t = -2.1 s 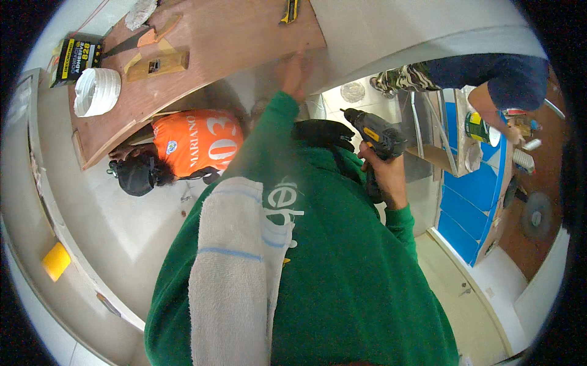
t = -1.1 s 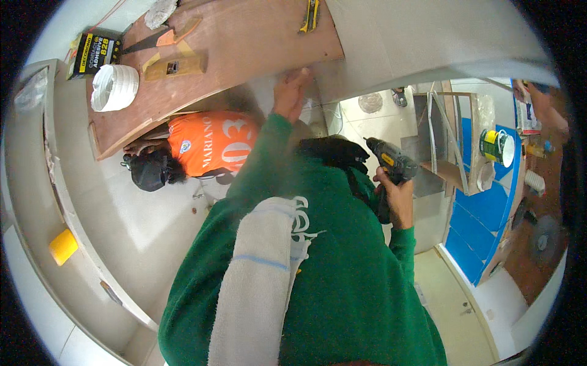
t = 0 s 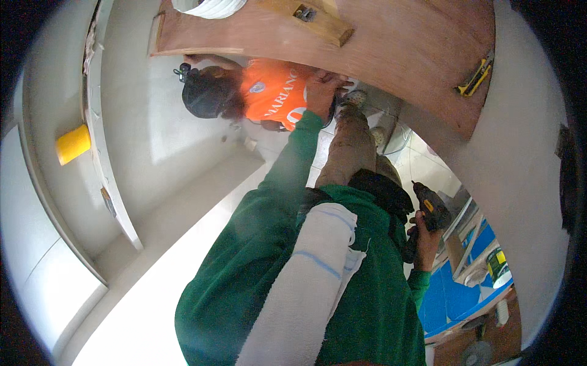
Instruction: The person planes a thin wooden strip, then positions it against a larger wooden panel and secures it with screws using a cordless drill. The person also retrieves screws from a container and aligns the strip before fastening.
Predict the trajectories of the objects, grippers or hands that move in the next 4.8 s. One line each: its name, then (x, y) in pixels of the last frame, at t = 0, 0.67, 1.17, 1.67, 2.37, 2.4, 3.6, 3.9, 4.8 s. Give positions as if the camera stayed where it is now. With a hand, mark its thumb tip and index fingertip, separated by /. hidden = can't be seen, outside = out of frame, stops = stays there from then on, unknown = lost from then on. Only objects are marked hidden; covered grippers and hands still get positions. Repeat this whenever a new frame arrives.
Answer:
black and yellow cordless drill: (431, 208) (431, 201) (427, 206) (422, 212) (424, 208) (427, 204) (407, 34) stops
wooden-handled claw hammer: hidden outside outside outside outside outside outside outside (402, 150)
left hand: (343, 76)/(343, 70) (245, 55)/(260, 37) (246, 50)/(259, 37) (428, 122)/(439, 103) (441, 123)/(457, 114) (439, 122)/(456, 113) (413, 104)/(443, 98) (410, 103)/(437, 97) (406, 100)/(436, 96)
right hand: (419, 212)/(421, 211) (419, 206)/(421, 206) (413, 209)/(413, 209) (407, 214)/(407, 213) (404, 215)/(416, 211) (406, 209)/(420, 203) outside outside (410, 144)/(404, 138)

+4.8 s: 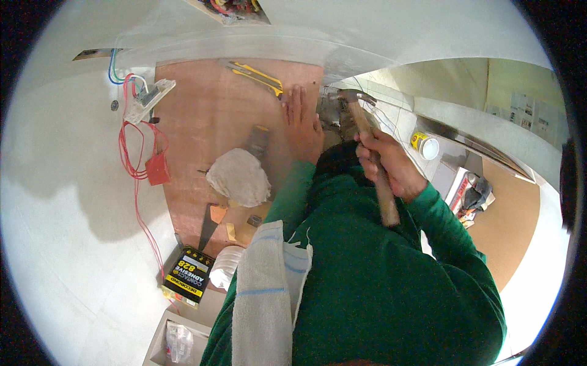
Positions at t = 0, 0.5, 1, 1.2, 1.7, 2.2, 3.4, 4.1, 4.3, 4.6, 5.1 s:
wooden-handled claw hammer: (369, 146) (343, 126) (340, 124) (346, 124) (357, 129) (216, 124) hidden (216, 135) stops
crumpled white rag: (238, 178) (238, 178) (238, 178) (238, 178) (238, 178) (238, 178) (175, 160) (184, 148) stops
left hand: (317, 117)/(304, 90) (315, 115)/(300, 89) (315, 115)/(302, 90) (315, 117)/(301, 91) (318, 113)/(301, 88) (328, 133)/(329, 120) (244, 226)/(237, 228) (230, 252)/(222, 248) (231, 248)/(225, 245) (233, 248)/(230, 245) (225, 264)/(225, 263)
right hand: (361, 135)/(356, 138) (343, 105)/(341, 114) (335, 105)/(334, 113) (344, 104)/(340, 114) (353, 112)/(349, 119) (240, 123)/(221, 107) (197, 142)/(176, 160) (265, 143)/(237, 137) (265, 143)/(237, 136) (265, 146)/(240, 134) (266, 145)/(241, 134)

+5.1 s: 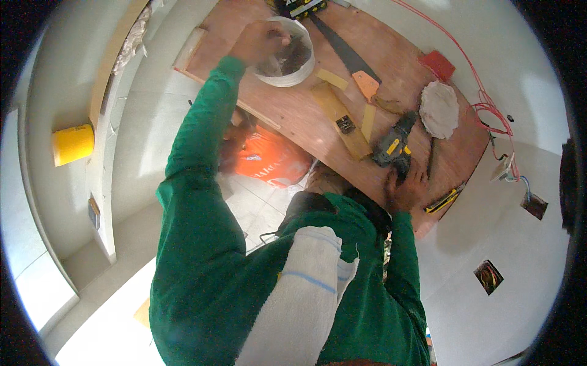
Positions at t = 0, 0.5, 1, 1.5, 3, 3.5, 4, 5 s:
black and yellow cordless drill: (395, 145) (395, 145) (402, 149) (394, 267) (402, 200) (409, 199) (413, 194) (418, 204)
small dark screw: hidden hidden hidden (376, 206) (389, 172) (393, 174) (393, 171) (399, 178)
left hand: (285, 43)/(284, 43) (280, 45)/(282, 42) (331, 122)/(337, 114) (360, 201)/(366, 198) (384, 173)/(387, 173) (387, 173)/(390, 173) (386, 170)/(392, 170) (392, 178)/(400, 178)
right hand: (394, 168)/(414, 157) (395, 169)/(415, 155) (402, 169)/(417, 148) (380, 263)/(386, 257) (405, 205)/(413, 188) (410, 206)/(417, 189) (412, 201)/(421, 181) (419, 214)/(426, 198)

